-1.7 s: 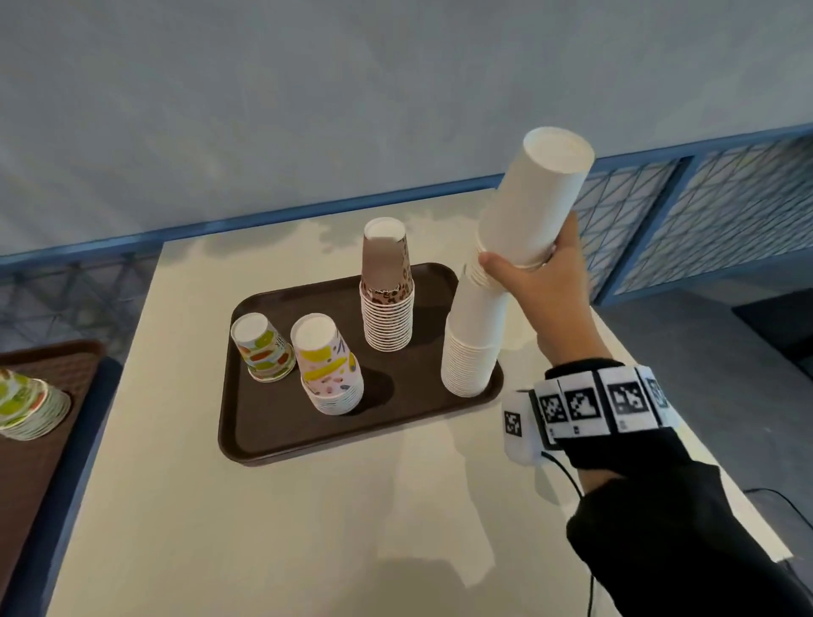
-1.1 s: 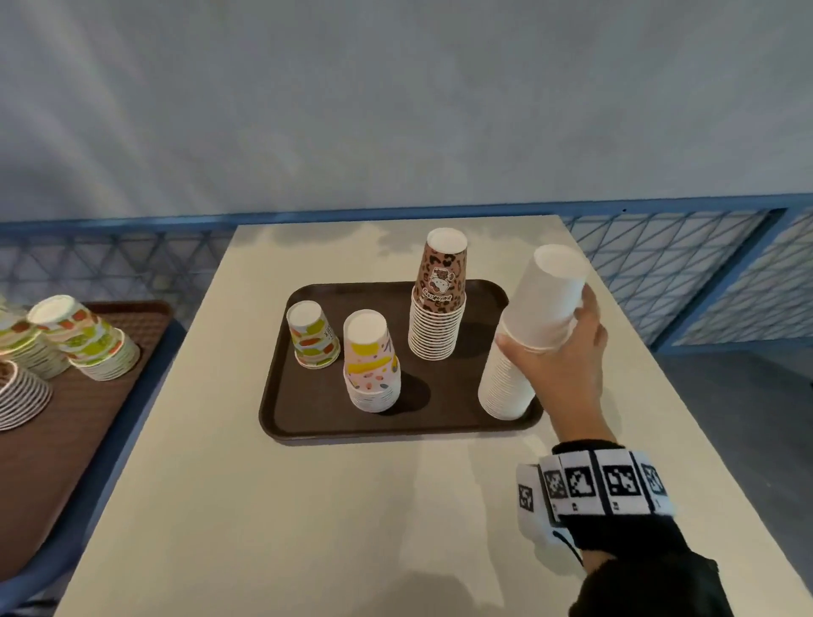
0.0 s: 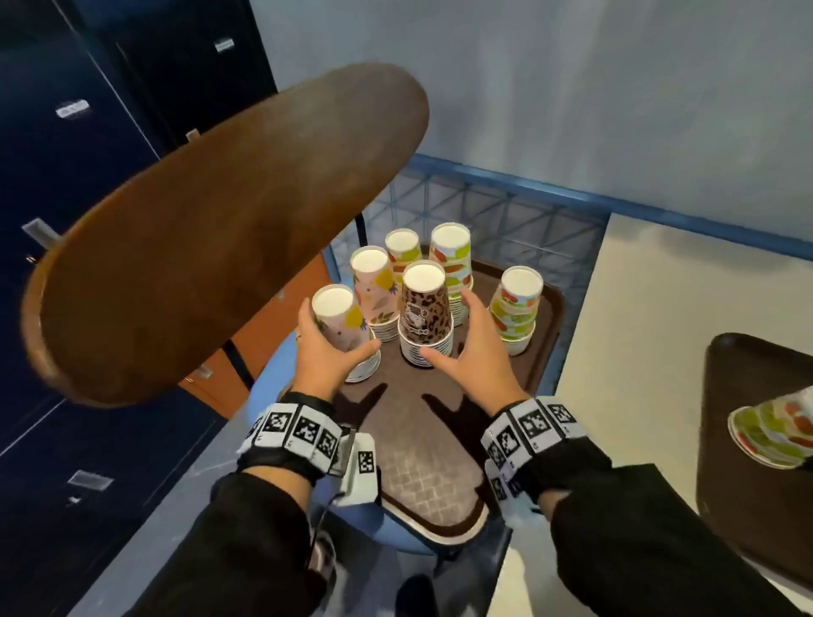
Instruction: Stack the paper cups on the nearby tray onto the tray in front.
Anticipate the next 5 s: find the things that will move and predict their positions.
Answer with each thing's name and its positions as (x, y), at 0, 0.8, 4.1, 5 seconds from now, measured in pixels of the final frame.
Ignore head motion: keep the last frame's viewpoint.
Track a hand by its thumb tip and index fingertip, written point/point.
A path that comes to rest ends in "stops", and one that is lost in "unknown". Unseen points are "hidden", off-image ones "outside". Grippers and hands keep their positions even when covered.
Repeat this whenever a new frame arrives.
stack of pink fruit-print cups: (343, 329) (366, 342) hidden hidden
short stack of leopard-print cups: (426, 313) (450, 330) outside outside
left hand: (377, 344)/(317, 297) (398, 373)/(362, 333) unknown
right hand: (420, 350)/(458, 288) (410, 361)/(456, 322) unknown

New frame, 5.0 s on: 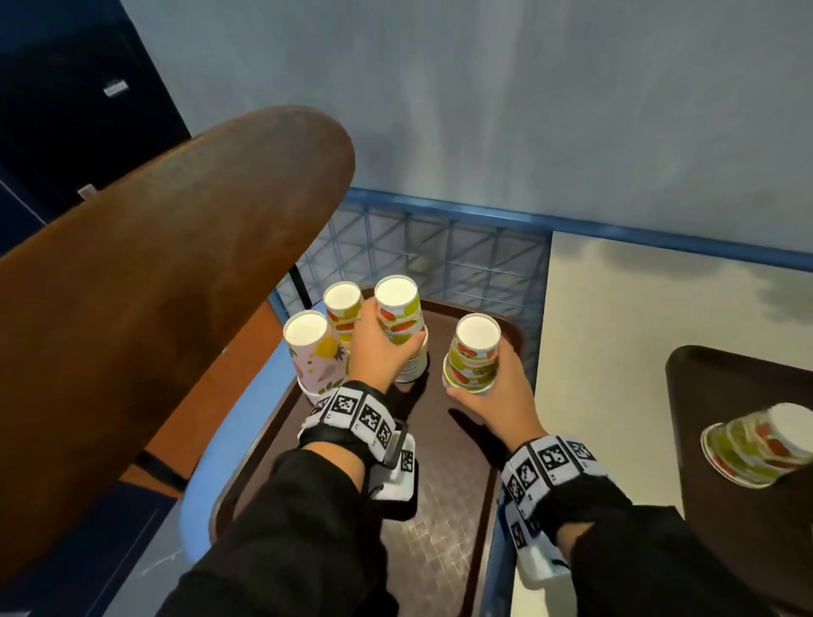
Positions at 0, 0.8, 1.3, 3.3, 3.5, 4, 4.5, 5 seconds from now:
tall stack of green fruit-print cups: (401, 326) (435, 367) (728, 355) (804, 444) (804, 444) hidden hidden hidden
stack of green fruit-print cups: (473, 355) (525, 389) outside outside stops
stack of pink pineapple-print cups: (315, 355) (315, 355) (315, 355) (315, 355) (315, 355) (327, 358) (324, 367) (357, 399)
stack of green Hello Summer cups: (344, 310) (344, 310) (344, 310) (344, 310) (344, 310) (344, 310) (357, 328) (427, 367)
left hand: (425, 334)/(393, 300) (469, 421)/(434, 358) (766, 444)/(712, 350) unknown
right hand: (442, 390)/(478, 334) (488, 430)/(530, 374) outside unknown

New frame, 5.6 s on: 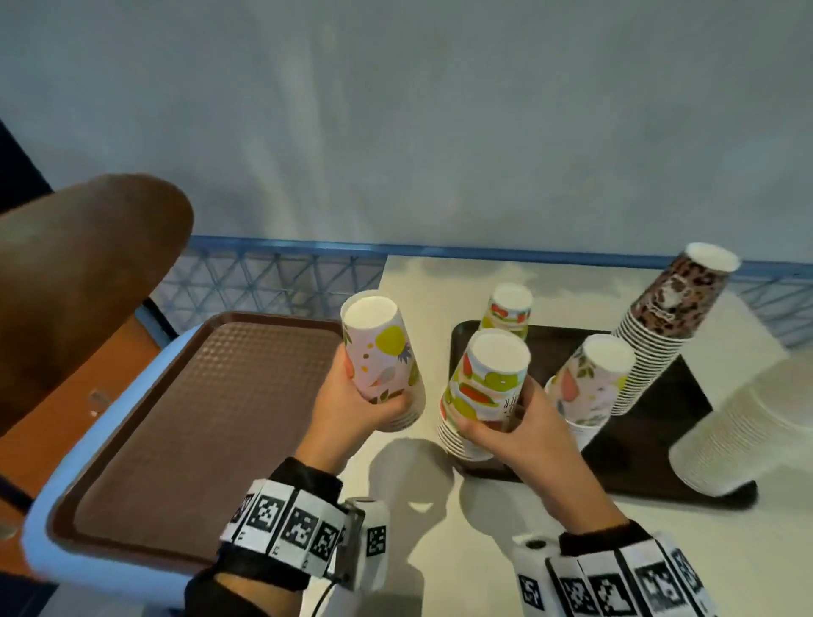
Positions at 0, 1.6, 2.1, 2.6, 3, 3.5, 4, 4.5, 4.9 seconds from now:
stack of pink and yellow cups: (570, 435) (570, 435) (570, 435) (570, 435) (571, 431) (559, 399) (542, 356) (544, 348) (544, 347)
small stack of green fruit-print cups: (498, 395) (498, 395) (498, 395) (498, 395) (493, 396) (494, 390) (489, 361) (482, 355) (483, 353)
stack of pink pineapple-print cups: (381, 359) (623, 357) (623, 357) (623, 357) (613, 367) (593, 332) (562, 266) (572, 267) (569, 266)
stack of green Hello Summer cups: (483, 392) hidden hidden (510, 314) (501, 318) (496, 311) (495, 281) (494, 271) (494, 268)

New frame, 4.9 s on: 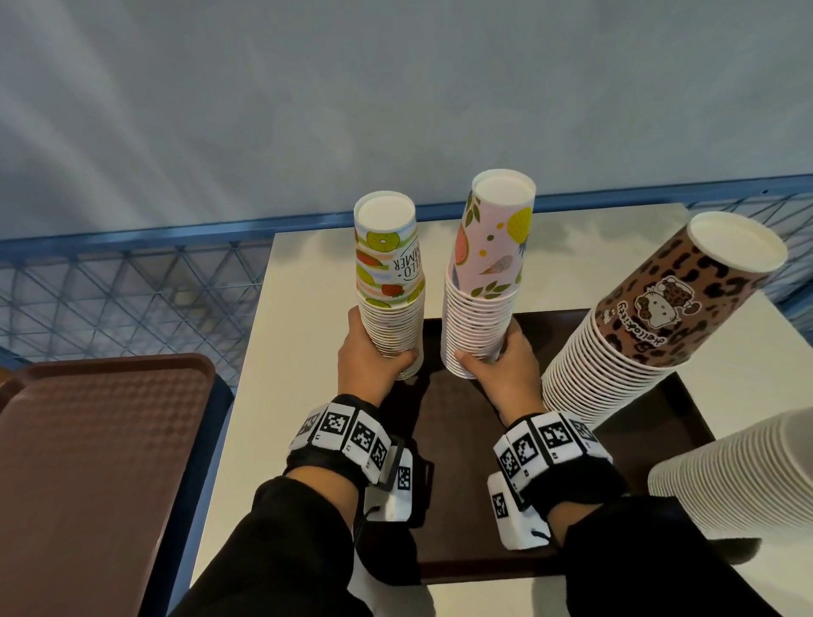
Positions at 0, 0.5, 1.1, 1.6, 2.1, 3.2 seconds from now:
short stack of white cups: outside outside outside (763, 335) (684, 227) (710, 219)
tall stack of white cups: (727, 481) (727, 481) (724, 489) (707, 431) (650, 324) (677, 307)
tall stack of leopard-print cups: (591, 379) (591, 379) (595, 397) (596, 391) (582, 346) (593, 333)
short stack of leopard-print cups: (683, 293) (683, 293) (650, 289) (638, 282) (611, 233) (608, 217)
left hand: (418, 352)/(375, 310) (502, 381)/(443, 330) (636, 413)/(541, 328) (631, 403)/(570, 350) (608, 349)/(550, 306) (516, 351)/(447, 331)
right hand: (453, 353)/(494, 315) (581, 430)/(600, 384) (694, 522)/(806, 454) (692, 453)/(742, 381) (633, 340)/(671, 288) (605, 357)/(629, 314)

